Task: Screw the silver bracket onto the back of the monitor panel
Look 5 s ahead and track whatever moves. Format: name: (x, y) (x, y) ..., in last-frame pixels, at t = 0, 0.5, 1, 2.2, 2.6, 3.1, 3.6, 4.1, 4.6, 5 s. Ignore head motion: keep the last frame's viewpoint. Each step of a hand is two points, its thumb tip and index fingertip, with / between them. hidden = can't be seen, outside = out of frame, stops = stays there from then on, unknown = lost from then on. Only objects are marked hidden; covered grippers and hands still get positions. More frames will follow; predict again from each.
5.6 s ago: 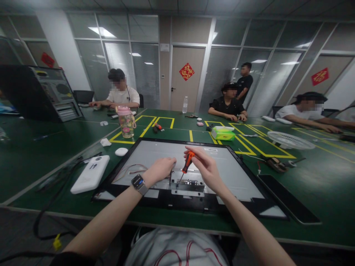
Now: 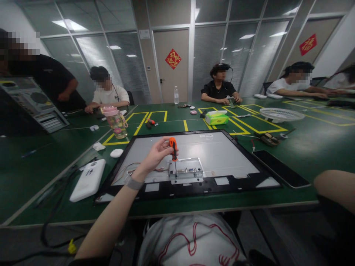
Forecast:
orange and black screwdriver: (174, 154) (174, 154) (175, 153) (176, 156) (176, 155) (180, 155) (180, 157) (179, 155) (181, 156) (183, 156)
left hand: (174, 148)/(173, 142) (174, 148)/(174, 142) (179, 156)/(177, 147) (175, 156)/(175, 160) stops

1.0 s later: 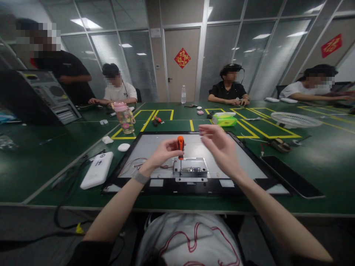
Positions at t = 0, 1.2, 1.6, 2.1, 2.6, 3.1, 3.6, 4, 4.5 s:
orange and black screwdriver: (181, 151) (183, 153) (183, 153) (187, 153) (187, 155) (186, 153) (188, 154) stops
left hand: (185, 154)/(184, 146) (180, 154)/(180, 158) stops

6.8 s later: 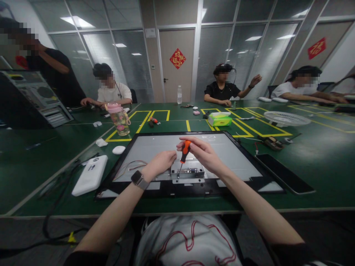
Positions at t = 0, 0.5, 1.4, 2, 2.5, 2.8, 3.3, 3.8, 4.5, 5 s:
orange and black screwdriver: (184, 155) (183, 155) (183, 156) (200, 150) (196, 153) (198, 152) (200, 156) stops
right hand: (190, 146)/(180, 139) (186, 149)/(179, 141) (186, 151)/(180, 139) (197, 141)/(195, 132) (193, 146)/(189, 138) (196, 144)/(192, 138) (200, 147)/(198, 147) (203, 143)/(199, 142) (204, 143)/(201, 145) (204, 142)/(199, 142)

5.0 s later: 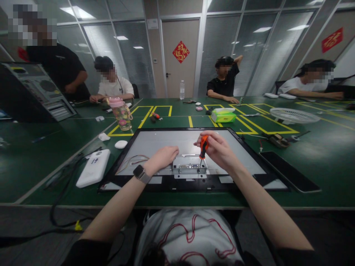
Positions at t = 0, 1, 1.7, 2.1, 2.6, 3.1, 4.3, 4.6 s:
right hand: (207, 137)/(202, 138) (208, 138)/(198, 135) (208, 139)/(203, 137) (207, 139)/(201, 140) (207, 138)/(202, 138) (205, 140)/(198, 137) (207, 138)/(198, 136) (201, 143)/(197, 137)

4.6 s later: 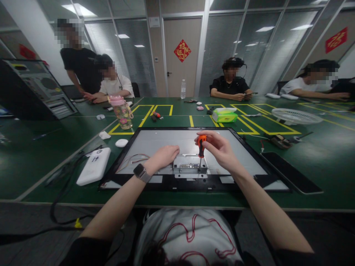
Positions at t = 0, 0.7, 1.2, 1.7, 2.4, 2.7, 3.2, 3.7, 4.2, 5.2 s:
orange and black screwdriver: (201, 150) (203, 148) (206, 147) (207, 147) (207, 147) (207, 144) (194, 151) (194, 149) (188, 151) (191, 151)
right hand: (203, 143)/(198, 136) (200, 146)/(198, 135) (204, 148)/(203, 134) (206, 150)/(201, 135) (204, 151)/(201, 134) (205, 144)/(209, 130) (191, 148)/(194, 138) (190, 149)/(194, 138) (190, 155)/(185, 138) (196, 146)/(189, 139)

